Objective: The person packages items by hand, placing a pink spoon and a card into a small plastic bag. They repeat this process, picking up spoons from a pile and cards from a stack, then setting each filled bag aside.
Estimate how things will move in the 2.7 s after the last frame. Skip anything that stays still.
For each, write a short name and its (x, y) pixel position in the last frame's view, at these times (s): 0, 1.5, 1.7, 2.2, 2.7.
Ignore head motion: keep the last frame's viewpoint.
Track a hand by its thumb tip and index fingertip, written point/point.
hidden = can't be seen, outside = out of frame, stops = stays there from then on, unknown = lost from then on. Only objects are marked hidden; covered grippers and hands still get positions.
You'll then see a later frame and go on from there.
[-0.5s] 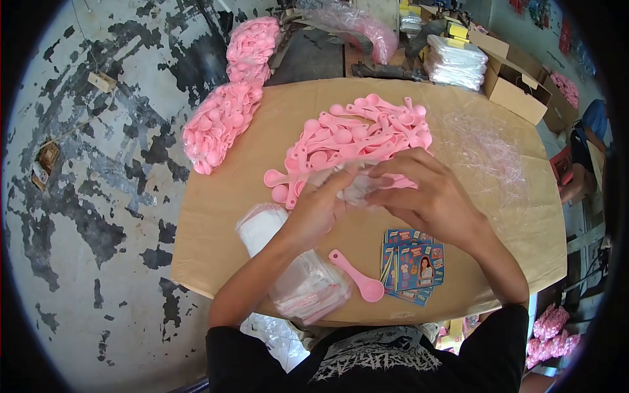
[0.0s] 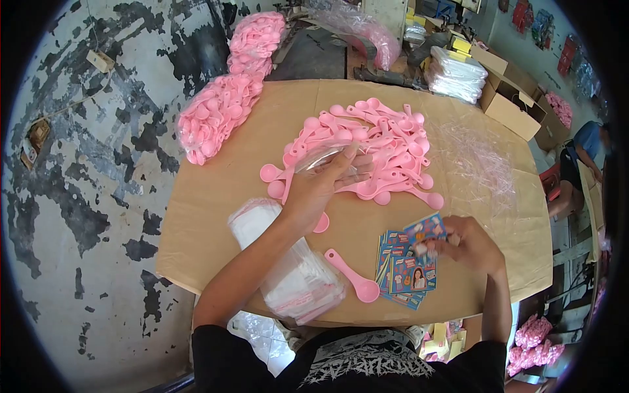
small clear plastic bag: (330, 162) (347, 162) (359, 179) (360, 173) (276, 133)
blue printed card: (428, 236) (377, 174) (378, 182) (351, 169) (260, 135)
left hand: (348, 149)/(358, 145) (349, 153)/(362, 152) (364, 162)/(369, 158) (357, 157)/(360, 131) (288, 127)/(290, 101)
right hand: (430, 244)/(426, 233) (385, 185)/(376, 180) (385, 186)/(375, 181) (372, 173)/(370, 182) (340, 205)/(320, 202)

